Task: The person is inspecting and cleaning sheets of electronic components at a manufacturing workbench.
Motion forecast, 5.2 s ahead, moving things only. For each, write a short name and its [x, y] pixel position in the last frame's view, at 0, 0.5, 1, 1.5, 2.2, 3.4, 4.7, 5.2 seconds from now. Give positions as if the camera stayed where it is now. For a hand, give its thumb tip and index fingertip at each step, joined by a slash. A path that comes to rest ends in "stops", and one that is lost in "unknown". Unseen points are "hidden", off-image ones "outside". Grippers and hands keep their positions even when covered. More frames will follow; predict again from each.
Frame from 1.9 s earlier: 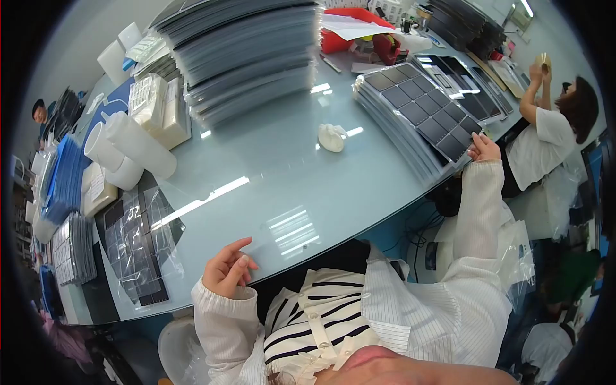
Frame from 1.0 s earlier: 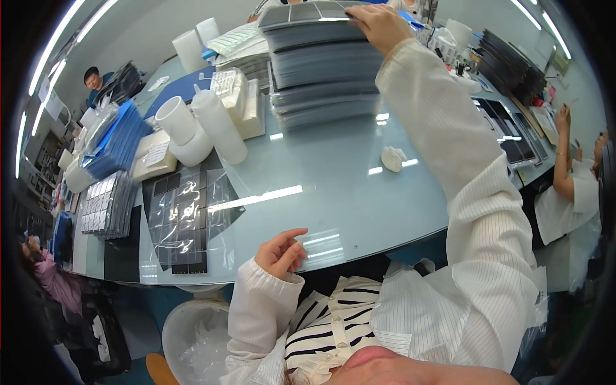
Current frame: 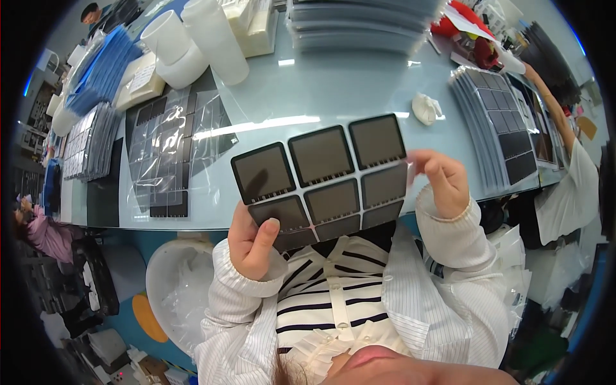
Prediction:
clear sheet of black panels: [322, 183] [346, 203] [355, 208] [338, 213] [320, 214] [312, 234] [303, 225] [272, 215]
small black panel: [376, 141] [404, 176] [412, 177] [401, 182] [382, 185] [369, 216] [354, 208] [334, 220]
left hand: [273, 225]/[273, 189] [292, 239]/[253, 183] [302, 242]/[259, 183] [283, 246]/[236, 189] [262, 241]/[212, 190] [234, 224]/[240, 214] [231, 209]/[239, 211] [325, 249]/[293, 196]
right hand: [423, 161]/[411, 154] [422, 195]/[422, 201] [427, 195]/[428, 201] [415, 206]/[420, 208] [401, 218]/[406, 213] [376, 235]/[370, 227] [364, 228]/[381, 226] [344, 241]/[338, 223]

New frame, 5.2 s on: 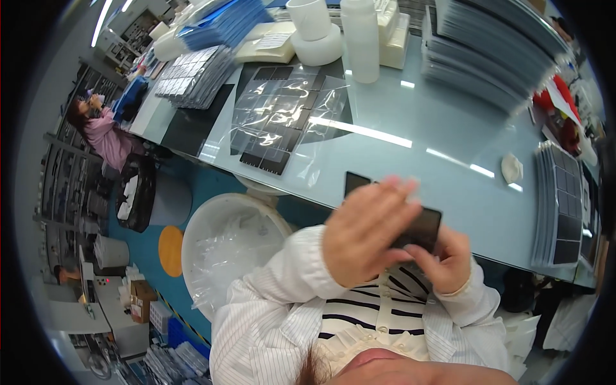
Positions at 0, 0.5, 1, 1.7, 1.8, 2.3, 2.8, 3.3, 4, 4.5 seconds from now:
clear sheet of black panels: [371, 202] [356, 208] [430, 196] [433, 203] [434, 207] [437, 206] [436, 205] [434, 204] [434, 202] [437, 193]
small black panel: [420, 227] [406, 248] [347, 195] [336, 212] [337, 214] [338, 216] [341, 217] [340, 216] [343, 217] [194, 135]
left hand: [404, 247]/[404, 190] [402, 246]/[421, 207] [354, 188]/[365, 183] [359, 218]/[356, 168] [361, 219]/[357, 168] [362, 222]/[364, 174] [366, 223]/[370, 176] [366, 220]/[373, 177] [367, 221]/[377, 181] [192, 122]/[199, 114]
right hand: [416, 250]/[417, 233] [405, 268]/[406, 253] [474, 214]/[497, 171] [495, 216]/[492, 197] [497, 214]/[490, 204] [500, 212]/[494, 201] [501, 211]/[495, 201] [500, 210]/[493, 199] [503, 205]/[496, 196] [503, 192]/[497, 181]

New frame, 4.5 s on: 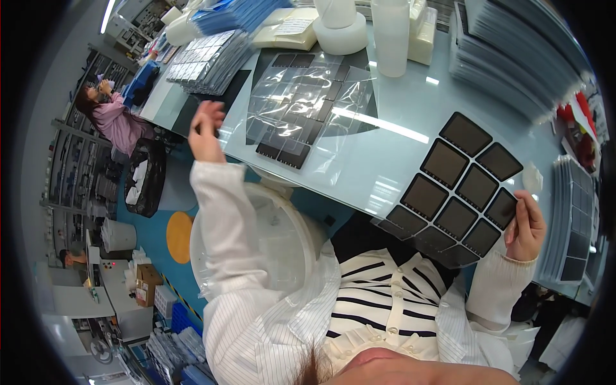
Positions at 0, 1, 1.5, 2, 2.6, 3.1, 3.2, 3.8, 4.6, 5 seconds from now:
clear sheet of black panels: [457, 197] [451, 198] [451, 199] [483, 188] [478, 194] [472, 186] [469, 182] [475, 174] [503, 171] [516, 173]
small black panel: [204, 125] [204, 109] [205, 102] [381, 202] [361, 214] [340, 204] [331, 199] [317, 201] [347, 200] [375, 204]
left hand: [202, 112]/[209, 103] [177, 70]/[177, 73] [192, 83]/[207, 76] [398, 192]/[415, 192] [388, 216]/[394, 206] [365, 205]/[372, 191] [355, 199]/[362, 185] [332, 189]/[347, 174] [376, 199]/[382, 165] [408, 206]/[415, 165]
right hand: [523, 202]/[517, 191] [510, 195]/[504, 187] [513, 193]/[506, 186] [546, 196]/[541, 182] [555, 191]/[551, 178] [555, 175]/[549, 155] [555, 168]/[549, 148] [580, 144]/[570, 125] [593, 132]/[586, 114] unknown

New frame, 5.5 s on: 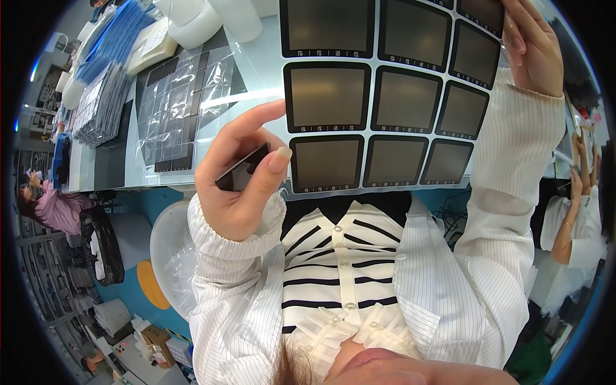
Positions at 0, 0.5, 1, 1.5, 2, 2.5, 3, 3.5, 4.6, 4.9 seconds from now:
clear sheet of black panels: [399, 58] [380, 81] [335, 83] [334, 98] [337, 123] [341, 139] [336, 141] [329, 106] stops
small black panel: [241, 169] [247, 196] [204, 181] [215, 176] [226, 191] [231, 209] [237, 214] [218, 197] hidden hidden
left hand: [282, 156]/[274, 107] [279, 185]/[269, 134] [232, 168]/[218, 123] [240, 170]/[236, 129] [252, 188]/[251, 148] [256, 210]/[252, 165] [261, 213]/[255, 169] [219, 182]/[213, 156] [124, 129]/[120, 131] [166, 96]/[142, 107]
right hand: outside [482, 2]/outside outside [402, 20]/[390, 17] [401, 50]/[387, 43] [409, 63]/[393, 53] [397, 77]/[387, 49] [375, 58]/[378, 34] [396, 38]/[396, 36] [401, 41]/[400, 43]

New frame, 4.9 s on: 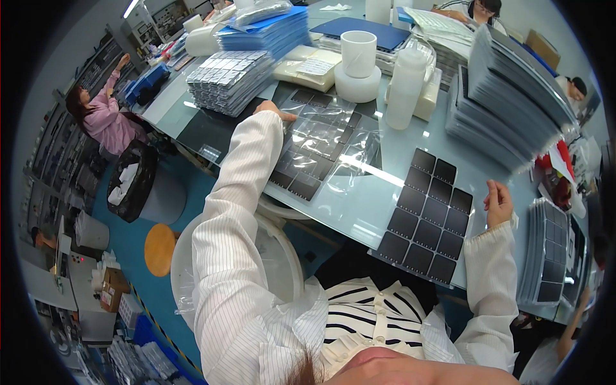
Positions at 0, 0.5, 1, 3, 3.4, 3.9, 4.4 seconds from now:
crinkled transparent plastic sheet: [310, 135] [313, 129] [411, 251] [320, 139] stops
small black panel: hidden [303, 104] [429, 190] [463, 182] [461, 180] [467, 183] [467, 184]
left hand: [295, 119]/[266, 110] [292, 85]/[294, 80] [417, 249]/[426, 247] [347, 192]/[355, 172] [388, 213]/[400, 199] [383, 209]/[403, 189] [381, 203]/[396, 186]
right hand: [491, 184]/[489, 184] [499, 178]/[491, 180] [439, 219]/[424, 188] [458, 191]/[465, 177] [456, 189]/[464, 176] [484, 186]/[486, 174] [411, 285]/[399, 284]

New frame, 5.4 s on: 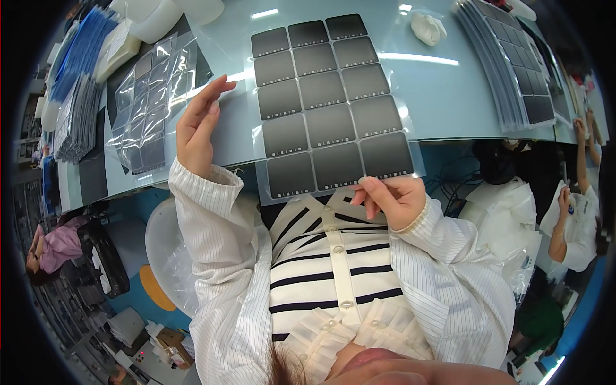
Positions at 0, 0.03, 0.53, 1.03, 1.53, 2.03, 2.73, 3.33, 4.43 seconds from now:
clear sheet of black panels: [325, 96] [326, 96] [323, 97] [343, 88] [533, 59] [515, 58] stops
small black panel: [346, 27] [346, 27] [347, 26] [344, 12] outside [508, 21] stops
left hand: [216, 106]/[224, 80] [216, 106]/[224, 81] [214, 108]/[221, 82] [217, 106]/[222, 82] [214, 108]/[219, 86] [215, 105]/[223, 86] [229, 103]/[238, 87] [236, 106]/[243, 97] [214, 58]/[253, 49]
right hand: [364, 183]/[354, 199] [365, 182]/[355, 197] [361, 189]/[350, 196] [393, 169]/[391, 187] [556, 128]/[547, 140] [544, 104]/[535, 113] [546, 106]/[541, 129] unknown

